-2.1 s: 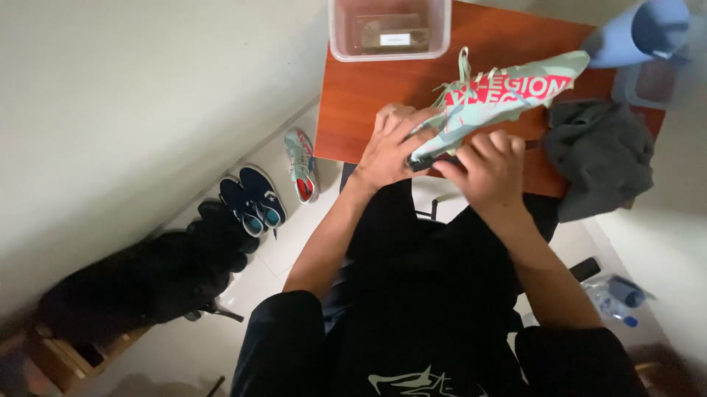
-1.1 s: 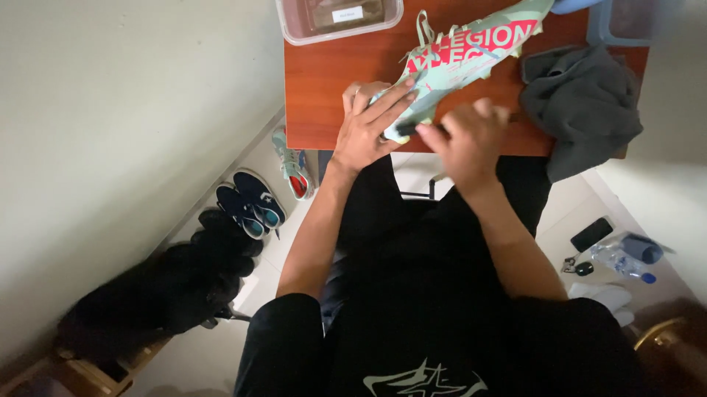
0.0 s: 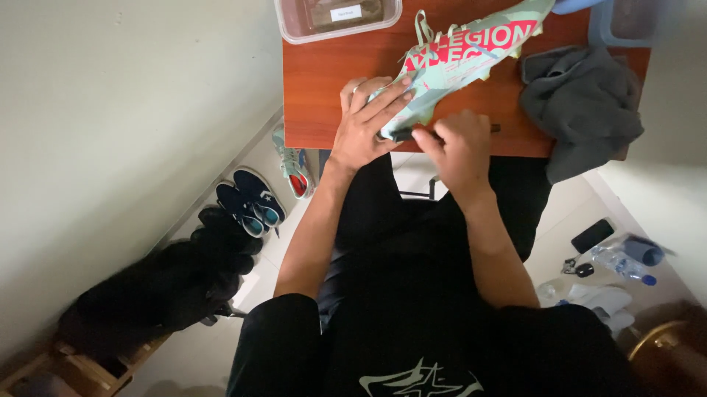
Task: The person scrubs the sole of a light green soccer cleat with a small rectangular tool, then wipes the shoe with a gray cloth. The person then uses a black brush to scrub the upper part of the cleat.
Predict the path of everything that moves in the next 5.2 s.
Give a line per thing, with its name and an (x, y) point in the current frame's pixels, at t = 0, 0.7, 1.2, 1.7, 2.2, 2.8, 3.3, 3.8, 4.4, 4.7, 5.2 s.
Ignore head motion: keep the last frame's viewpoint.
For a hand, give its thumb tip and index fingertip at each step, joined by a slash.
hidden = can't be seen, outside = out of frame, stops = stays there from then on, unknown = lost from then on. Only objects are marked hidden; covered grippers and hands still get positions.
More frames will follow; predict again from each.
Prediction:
light green soccer cleat with pink lettering: (458, 63) (458, 64) (454, 61) (450, 69) (451, 76) (455, 79) (454, 77) (445, 77) (437, 83) (440, 80) (444, 81)
black brush: (436, 132) (448, 122) (458, 111) (443, 130) (465, 119) (456, 124) (446, 130) (455, 131) (464, 126) (456, 127) (446, 130)
left hand: (414, 133)/(414, 95) (419, 130)/(413, 92) (422, 119)/(410, 88) (418, 134)/(411, 93) (424, 127)/(412, 97) (426, 130)/(412, 98) (424, 136)/(413, 95) (425, 126)/(413, 96) (428, 123)/(413, 92) (427, 122)/(412, 94) (424, 132)/(414, 92)
right hand: (409, 131)/(445, 148) (423, 118)/(450, 138) (442, 105)/(463, 128) (419, 124)/(446, 144) (445, 107)/(462, 132) (434, 113)/(452, 133) (420, 122)/(441, 144) (436, 118)/(456, 142) (442, 109)/(462, 137) (437, 112)/(455, 139) (422, 121)/(445, 142)

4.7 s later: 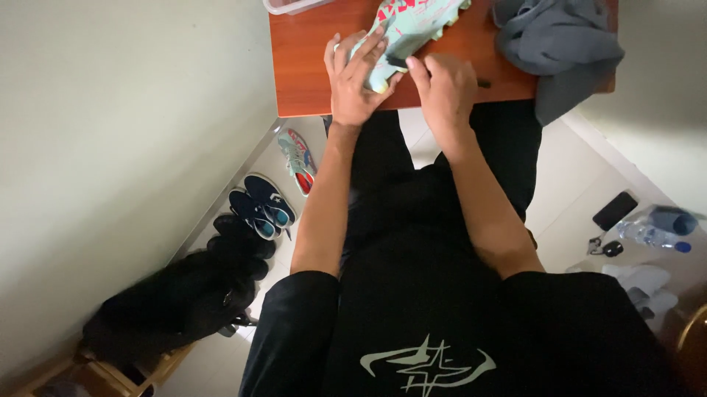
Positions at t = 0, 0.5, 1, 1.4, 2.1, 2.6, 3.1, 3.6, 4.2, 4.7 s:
black brush: (431, 71) (424, 79) (436, 71) (428, 71) (418, 70) (439, 60) (428, 70) (446, 63) stops
right hand: (411, 58)/(432, 84) (400, 72)/(426, 92) (417, 60)/(440, 85) (395, 70)/(423, 83) (393, 66)/(406, 81) (419, 48)/(429, 64) (406, 65)/(421, 79) (431, 51)/(441, 70) (435, 49)/(447, 77) (432, 52)/(448, 78)

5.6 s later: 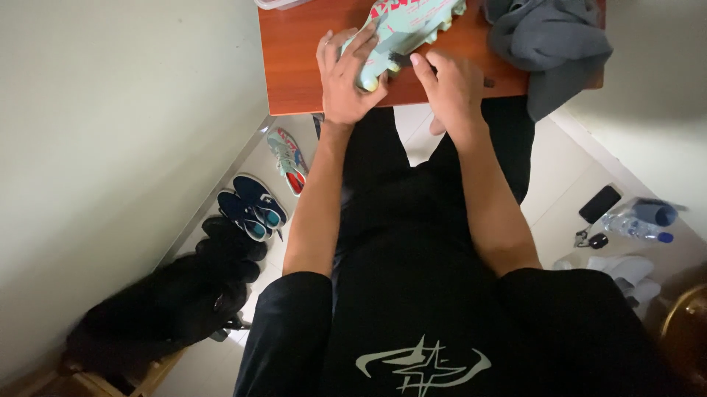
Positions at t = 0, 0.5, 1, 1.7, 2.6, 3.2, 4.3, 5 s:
black brush: (433, 69) (430, 68) (431, 64) (423, 70) (438, 67) (443, 64) (413, 78) (407, 87)
right hand: (415, 57)/(437, 82) (413, 59)/(433, 80) (415, 52)/(429, 76) (409, 58)/(424, 83) (426, 52)/(434, 81) (433, 46)/(438, 71) (392, 65)/(410, 88) (385, 76)/(401, 92)

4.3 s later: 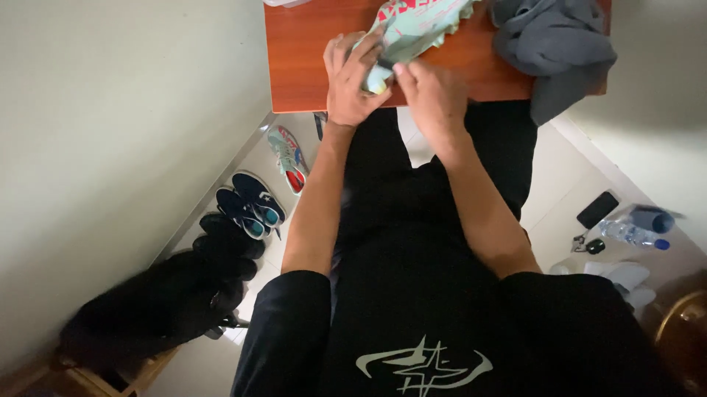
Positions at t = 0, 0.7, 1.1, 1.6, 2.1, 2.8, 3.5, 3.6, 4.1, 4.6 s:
left hand: (397, 78)/(382, 49) (401, 79)/(375, 35) stops
right hand: (397, 65)/(414, 89) (390, 77)/(405, 93) (403, 63)/(418, 84) (388, 78)/(405, 94) (404, 63)/(421, 84) (394, 77)/(408, 88) (397, 73)/(416, 89) (403, 68)/(421, 84) (397, 74)/(412, 88) (393, 78)/(409, 91)

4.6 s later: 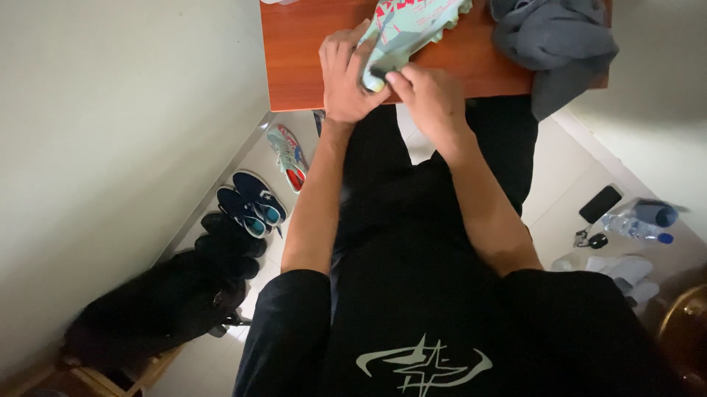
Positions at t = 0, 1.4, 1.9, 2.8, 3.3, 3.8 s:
black brush: (412, 86) (422, 80) (420, 82) (420, 79) (410, 88) (423, 77)
right hand: (391, 75)/(407, 88) (402, 64)/(422, 85) (400, 66)/(420, 89) (403, 63)/(421, 86) (388, 76)/(404, 95) (406, 61)/(424, 84)

